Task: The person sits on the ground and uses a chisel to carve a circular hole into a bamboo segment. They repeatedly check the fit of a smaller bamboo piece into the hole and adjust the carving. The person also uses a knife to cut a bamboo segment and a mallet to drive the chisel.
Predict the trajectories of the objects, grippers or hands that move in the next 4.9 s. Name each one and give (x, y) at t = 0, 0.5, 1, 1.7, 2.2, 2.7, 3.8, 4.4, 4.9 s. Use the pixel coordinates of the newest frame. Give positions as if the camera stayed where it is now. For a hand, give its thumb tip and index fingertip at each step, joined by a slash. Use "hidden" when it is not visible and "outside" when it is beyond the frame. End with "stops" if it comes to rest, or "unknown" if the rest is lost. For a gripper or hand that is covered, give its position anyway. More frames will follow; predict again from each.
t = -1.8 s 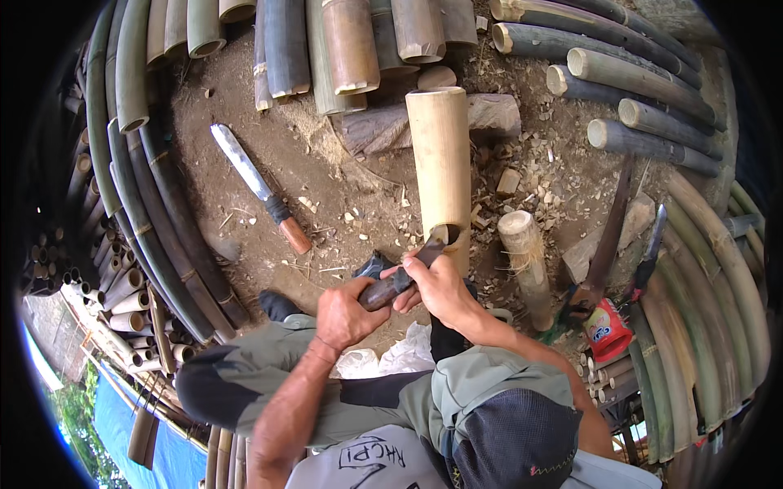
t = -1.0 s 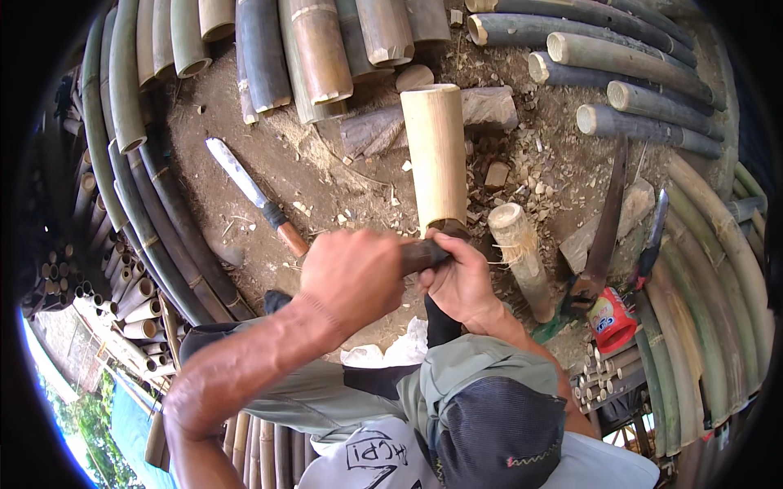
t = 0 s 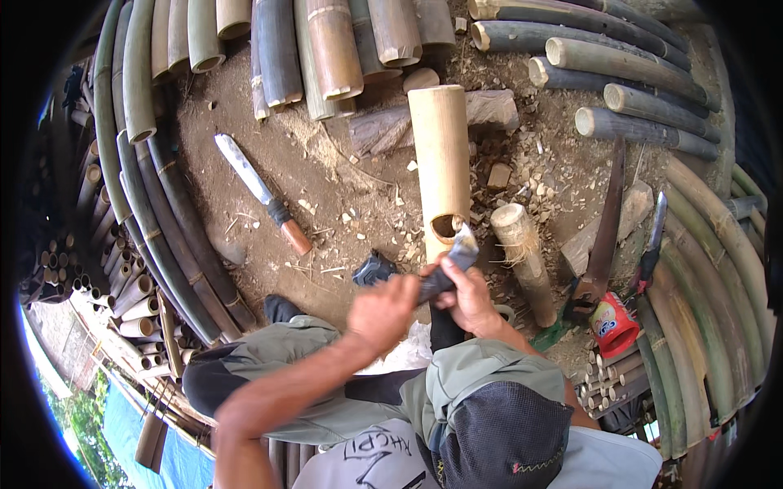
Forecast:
dark-handled carving knife: (438, 280) (452, 291) (404, 277) (411, 273) (388, 183) (440, 241) (429, 284) (392, 167) (493, 281)
left hand: (408, 305)/(406, 287) (439, 333)/(430, 310) (364, 293)/(372, 275) (414, 301)/(404, 290) (426, 220)/(416, 225) (416, 254)/(397, 251) (436, 306)/(428, 289) (425, 216)/(413, 213) (491, 274)/(471, 278)
right hand: (448, 258)/(433, 265) (452, 267)/(442, 270) (426, 264)/(409, 265) (409, 258)/(407, 273) (460, 217)/(444, 216) (458, 226)/(438, 224) (427, 265)/(424, 275) (467, 217)/(445, 217) (484, 286)/(483, 260)

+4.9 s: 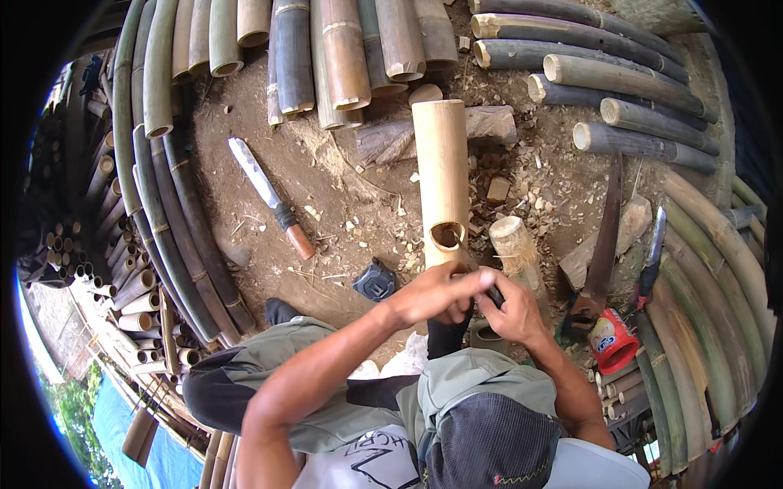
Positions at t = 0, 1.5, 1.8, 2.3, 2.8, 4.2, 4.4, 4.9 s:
dark-handled carving knife: (489, 289) (478, 253) (495, 229) (474, 249) (483, 266) (441, 283) (489, 266) (450, 279)
left hand: (486, 279)/(468, 287) (476, 237)/(491, 251) (451, 232)/(473, 225) (464, 236)/(480, 241) (478, 252)/(496, 256) (443, 264)/(446, 273) (475, 250)/(496, 252) (451, 265)/(454, 285)
right hand: (480, 293)/(480, 268) (491, 270)/(489, 250) (482, 250)/(485, 242) (485, 262)/(487, 251) (503, 273)/(505, 262) (438, 301)/(444, 276) (497, 279)/(501, 262) (445, 292)/(447, 289)

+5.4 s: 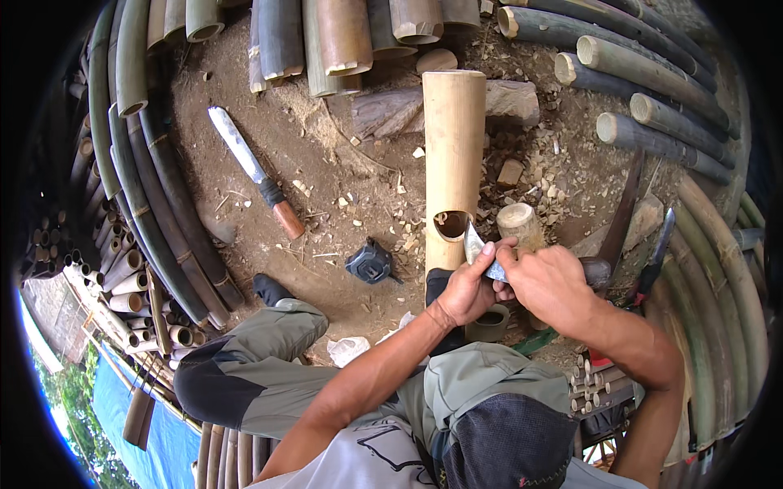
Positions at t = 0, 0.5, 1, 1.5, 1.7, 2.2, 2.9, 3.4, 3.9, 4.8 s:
dark-handled carving knife: (500, 269) (454, 281) (459, 275) (495, 250) (488, 243) (497, 249) (499, 225) (408, 274) (458, 233) (441, 286)
left hand: (485, 241)/(512, 241) (460, 257)/(470, 269) (459, 252)/(461, 282) (491, 237)/(491, 254) (479, 229)/(492, 251) (488, 229)/(491, 250) (472, 255)/(489, 255) (403, 307)/(392, 282) (427, 244)/(412, 230) (438, 317)/(430, 297)
right hand: (510, 282)/(513, 256) (459, 302)/(467, 270) (459, 299)/(465, 277) (495, 267)/(494, 240) (500, 257)/(499, 234) (495, 260)/(497, 243) (486, 245)/(493, 240) (414, 255)/(410, 268) (473, 222)/(454, 219) (447, 260)/(441, 271)

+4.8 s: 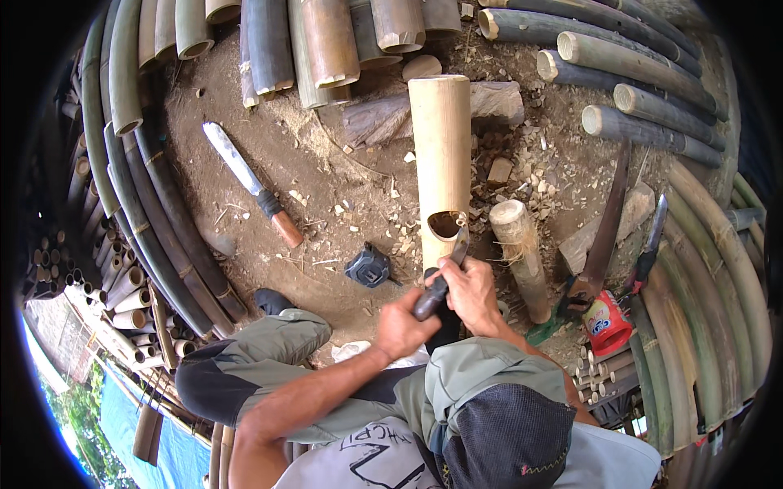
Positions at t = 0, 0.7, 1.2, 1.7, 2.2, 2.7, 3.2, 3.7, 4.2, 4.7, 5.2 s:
dark-handled carving knife: (438, 286) (419, 286) (395, 273) (457, 283) (396, 275) (402, 273) (461, 280) (393, 248) (383, 172) (415, 283) (449, 279)
left hand: (437, 316)/(429, 297) (389, 314)/(390, 288) (357, 280)/(365, 260) (456, 319)/(448, 295) (360, 293)/(370, 273) (364, 290)/(369, 272) (465, 318)/(454, 291) (374, 256)/(365, 243) (422, 213)/(414, 207) (405, 304)/(401, 289) (453, 309)/(442, 295)
right hand: (442, 260)/(437, 271) (433, 267)/(421, 271) (423, 262)/(403, 258) (455, 253)/(448, 268) (423, 264)/(406, 265) (430, 261)/(409, 260) (457, 253)/(453, 265) (417, 235)/(402, 231) (463, 221)/(441, 213) (427, 265)/(419, 269) (442, 262)/(438, 271)

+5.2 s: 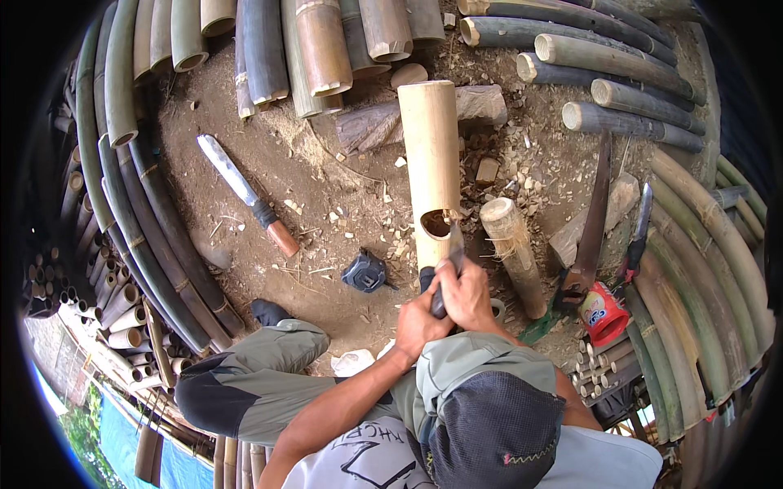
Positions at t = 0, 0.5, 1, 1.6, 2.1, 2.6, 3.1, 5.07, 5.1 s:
dark-handled carving knife: (447, 279) (426, 220) (449, 278) (487, 243) (445, 274) (490, 259) (442, 276) (531, 213) (531, 213)
short pale wooden mallet: (514, 254) (514, 254) (514, 254) (514, 254) (514, 254) (514, 254) (514, 254) (501, 234) (500, 236)
blue-black bamboo tube: (266, 49) (266, 49) hidden hidden hidden hidden hidden outside outside
left hand: (452, 308)/(440, 296) (393, 226)/(386, 222) (442, 331)/(409, 302) (474, 238)/(492, 246) (442, 250)/(431, 278) (476, 239)/(500, 235) (437, 259)/(434, 273) (285, 71)/(250, 71) (286, 74)/(256, 73)
right hand: (439, 261)/(436, 271) (441, 224)/(426, 215) (451, 288)/(437, 257) (512, 252)/(504, 244) (429, 289)/(437, 277) (504, 273)/(504, 250) (434, 292)/(436, 268) (498, 229)/(513, 203) (488, 235)/(504, 207)

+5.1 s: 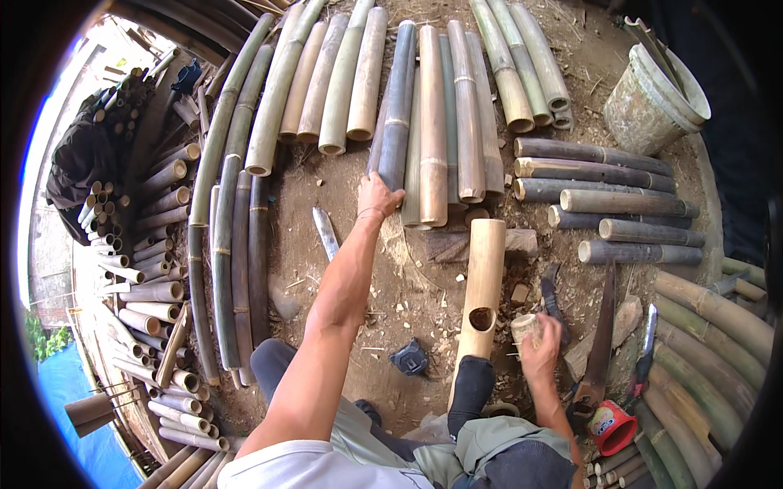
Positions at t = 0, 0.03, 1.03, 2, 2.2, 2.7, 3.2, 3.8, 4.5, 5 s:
dark-handled carving knife: (552, 302) (552, 302) (552, 302) (552, 302) (552, 302) (552, 302) (552, 302) (569, 296) (523, 318) (484, 338)
short pale wooden mallet: (527, 336) (527, 336) (539, 342) hidden hidden (603, 478) (531, 374) (502, 375) stops
blue-black bamboo tube: (398, 110) (394, 108) (475, 204) (591, 460) (590, 455) (601, 432) (479, 208) (389, 196) stops
left hand: (403, 190)/(378, 179) (404, 192)/(381, 182) (506, 248)/(495, 179) outside/(616, 464) (551, 483)/(622, 453) (551, 441)/(599, 405) (499, 164)/(478, 162) (399, 166)/(386, 157) (507, 338)/(523, 338) (482, 347)/(478, 366)
right hand: (526, 333)/(539, 313) (518, 335)/(532, 314) (525, 374)/(557, 355) outside/(643, 488) unknown

